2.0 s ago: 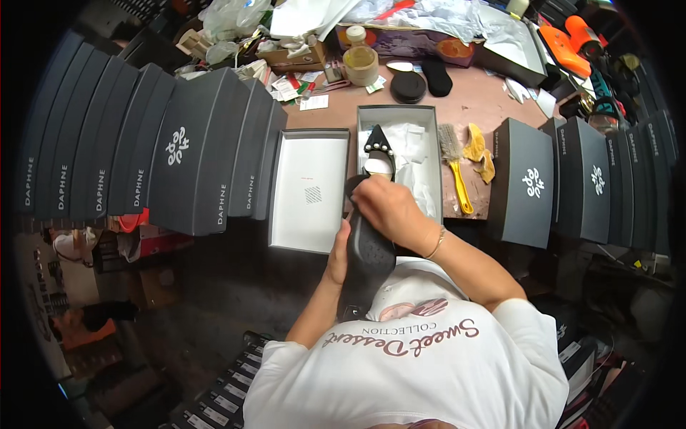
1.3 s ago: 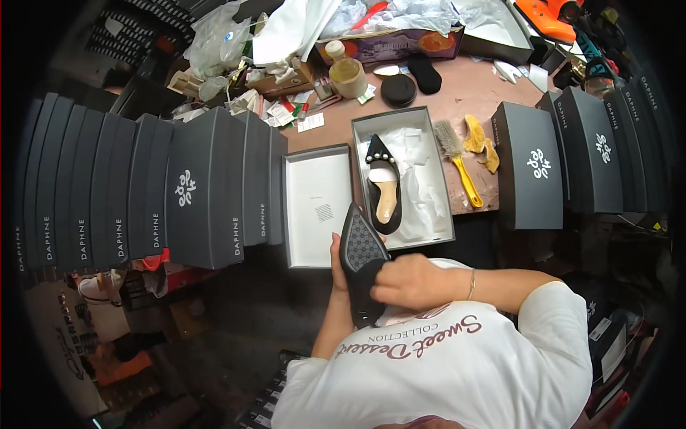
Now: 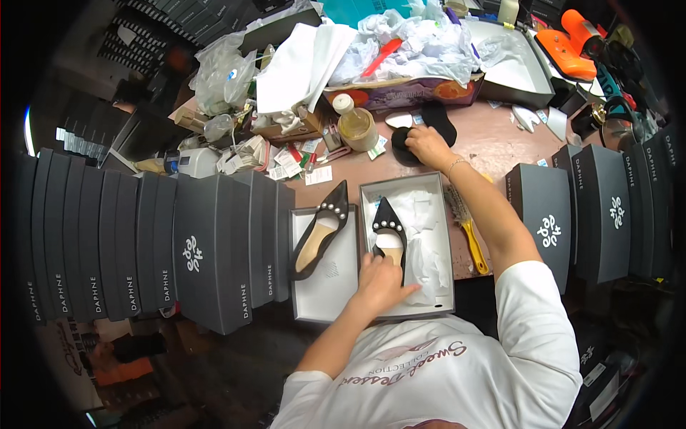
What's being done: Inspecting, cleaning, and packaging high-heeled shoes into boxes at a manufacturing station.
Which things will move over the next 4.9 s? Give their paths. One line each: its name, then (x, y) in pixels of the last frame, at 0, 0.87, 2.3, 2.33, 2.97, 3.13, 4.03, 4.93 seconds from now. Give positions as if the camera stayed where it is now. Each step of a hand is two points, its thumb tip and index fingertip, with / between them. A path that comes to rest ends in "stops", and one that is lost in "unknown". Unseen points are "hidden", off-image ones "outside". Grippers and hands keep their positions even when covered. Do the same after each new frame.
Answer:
black high-heeled shoe with pearls: (388, 236) (385, 366) (356, 354) (350, 352) (306, 355) (289, 354) (291, 352) (284, 368)
black polishing sponge: (405, 142) (370, 229) (353, 320) (351, 338) (359, 318) (367, 323) (343, 323) (353, 330)
left hand: (414, 290)/(391, 280) (377, 315)/(385, 276) (324, 294)/(374, 281) (321, 287)/(369, 275) (285, 272)/(325, 265) (267, 274)/(305, 265) (269, 277)/(305, 267) (258, 301)/(310, 249)
right hand: (409, 148)/(408, 147) (379, 228)/(374, 221) (365, 339)/(357, 335) (363, 348)/(353, 343) (369, 328)/(357, 326) (389, 333)/(372, 330) (367, 340)/(345, 338) (386, 343)/(361, 340)

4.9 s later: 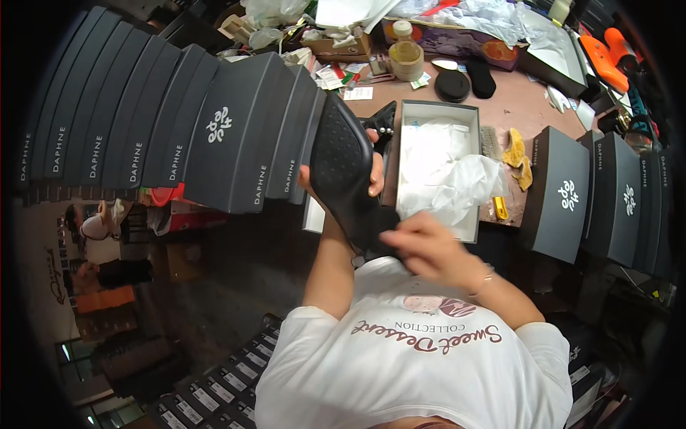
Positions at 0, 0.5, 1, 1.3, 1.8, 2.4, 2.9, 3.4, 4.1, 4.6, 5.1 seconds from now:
black high-heeled shoe with pearls: (382, 122) (382, 122) (382, 122) (382, 122) (382, 122) (382, 122) (362, 156) (383, 178) (360, 229) (371, 227) (372, 224)
black high-heeled shoe with pearls: (345, 172) (403, 176) (406, 187) (370, 260) (385, 207) (402, 184) (426, 158) stops
black polishing sponge: (381, 227) (435, 180) (436, 172) (360, 218) (412, 197) (442, 173) (434, 151) (427, 208) (448, 171) (409, 216) (411, 220)
left hand: (289, 166)/(360, 125) (412, 162)/(378, 118) (385, 209)/(424, 224) (415, 212)/(447, 222) (393, 187)/(408, 184) (439, 182)/(465, 191) (369, 180)/(351, 161) (363, 210)/(393, 204) (396, 217)/(421, 223) (386, 211)/(398, 207) (375, 201)/(397, 201)
right hand: (409, 253)/(389, 238) (417, 185)/(432, 150) (425, 185)/(409, 153) (375, 242)/(348, 208) (432, 214)/(421, 206) (444, 188)/(439, 160) (440, 166)/(444, 147) (405, 179)/(404, 184) (455, 168)/(450, 161) (410, 245)/(410, 241) (423, 230)/(413, 219)

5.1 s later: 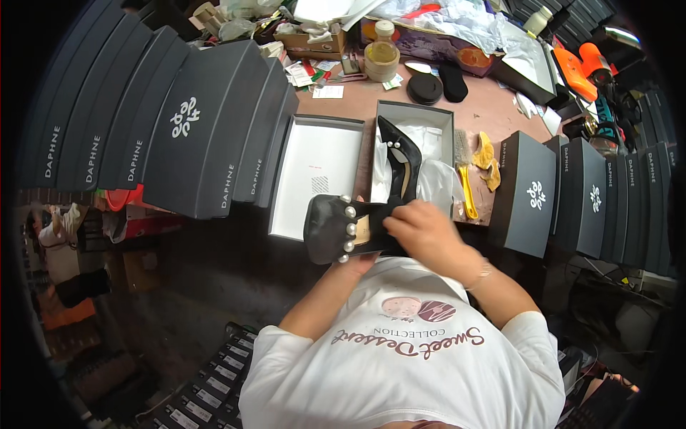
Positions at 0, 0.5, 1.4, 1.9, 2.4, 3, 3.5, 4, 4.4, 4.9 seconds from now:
black high-heeled shoe with pearls: (352, 228) (324, 189) (351, 234) (384, 236) (355, 212) (324, 179) (338, 130) stops
black high-heeled shoe with pearls: (401, 163) (401, 163) (401, 163) (401, 163) (401, 163) (403, 162) (393, 181) stops
black polishing sponge: (384, 222) (368, 194) (397, 228) (367, 197) (477, 126) (489, 122) stops
left hand: (345, 204)/(368, 203) (362, 206)/(380, 198) (320, 194)/(372, 190) (338, 204)/(385, 206) (344, 208)/(339, 188) (304, 167)/(301, 165) (297, 180)/(296, 181) (299, 145)/(298, 142) (300, 151)/(302, 140) (299, 154)/(301, 146)
right hand: (400, 232)/(390, 222) (368, 231)/(367, 204) (410, 254)/(398, 238) (390, 214)/(379, 201) (432, 152)/(438, 128) (387, 198)/(398, 197) (411, 14)/(415, 3) (398, 29)/(399, 28) (468, 48)/(471, 34) (457, 26)/(461, 23)

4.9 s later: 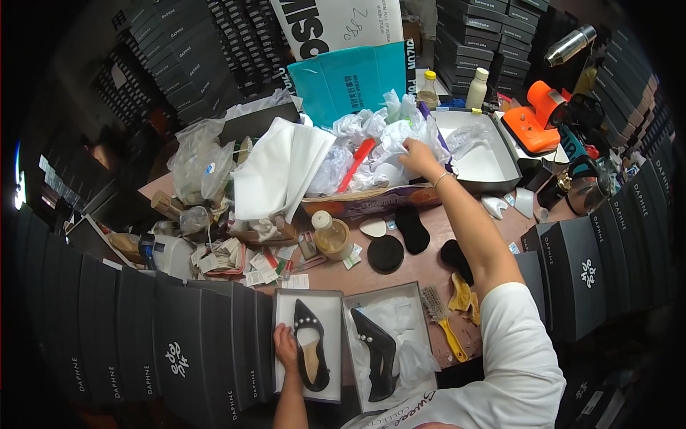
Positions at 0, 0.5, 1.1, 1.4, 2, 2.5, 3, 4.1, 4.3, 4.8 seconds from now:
clear plastic bag: (467, 139) (467, 139) (450, 130) (445, 120) (372, 312) (375, 351) (403, 315) (411, 291) stops
clear plastic bag: hidden hidden hidden hidden (366, 323) (359, 363) (360, 380) (356, 392) (395, 366) (388, 391)
right hand: (400, 154)/(404, 146) (390, 176)/(398, 172) (428, 148)/(432, 142) (437, 125)/(439, 128) (384, 303)/(377, 298) (436, 329)/(428, 320) (479, 255)/(472, 259) (459, 369)/(456, 371) (486, 350)/(480, 348) (479, 348)/(476, 340)

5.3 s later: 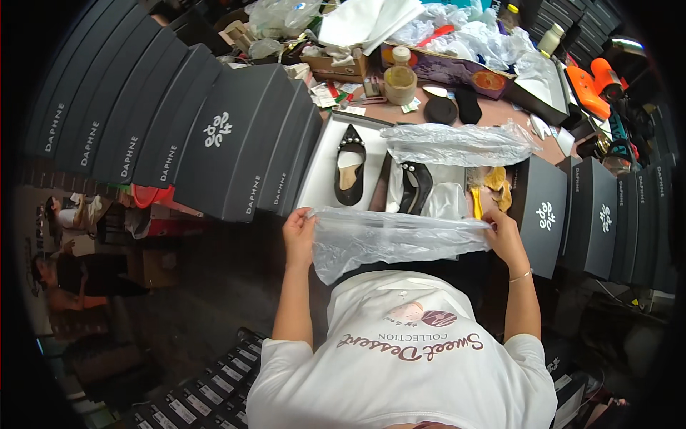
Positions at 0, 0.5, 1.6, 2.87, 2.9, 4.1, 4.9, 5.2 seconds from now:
clear plastic bag: (394, 238) (385, 231) (390, 221) (391, 236) (389, 236) (384, 203) (378, 218) (387, 209)
left hand: (313, 215)/(312, 209) (291, 227)/(297, 222) (320, 237)/(316, 227) (324, 238)/(329, 224) (325, 239)/(331, 223) (384, 206)/(376, 185) (318, 166)/(314, 158) (331, 172)/(328, 164)
right hand: (487, 228)/(487, 217) (506, 224)/(503, 218) (486, 212)/(487, 207) (469, 217)/(464, 196) (447, 221)/(441, 195) (405, 212)/(407, 209) (467, 280)/(466, 274) (454, 233)/(461, 199)

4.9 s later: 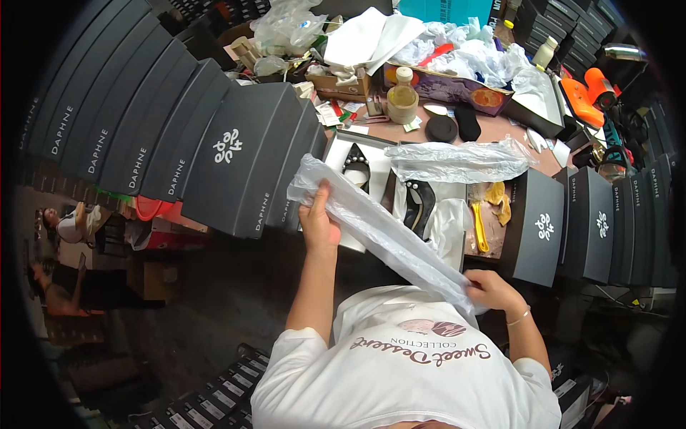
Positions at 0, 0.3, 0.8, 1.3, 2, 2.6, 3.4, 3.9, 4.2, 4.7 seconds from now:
black high-heeled shoe with pearls: (356, 167) (356, 167) (356, 167) (356, 167) (356, 167) (356, 167) (356, 167) (335, 203) (342, 309) (412, 321)
clear plastic bag: (384, 234) (392, 225) (400, 223) (392, 231) (390, 218) (382, 231) (377, 231) (420, 184) (397, 191) (381, 251)
left hand: (326, 184)/(321, 176) (338, 190)/(335, 182) (309, 217)/(309, 215) (341, 210)/(340, 212) (371, 234)/(368, 210) (351, 206)/(349, 193) (293, 201)/(294, 194) (332, 212)/(338, 197) (311, 270)/(333, 257) (386, 276)/(392, 263)
right hand: (469, 291)/(468, 286) (457, 246)/(463, 214) (416, 223)/(420, 222) (413, 230)/(417, 229) (406, 226)/(408, 227) (417, 268)/(412, 250) (416, 241)/(419, 241) (452, 207)/(456, 205) (413, 217)/(408, 207) (421, 283)/(413, 268)

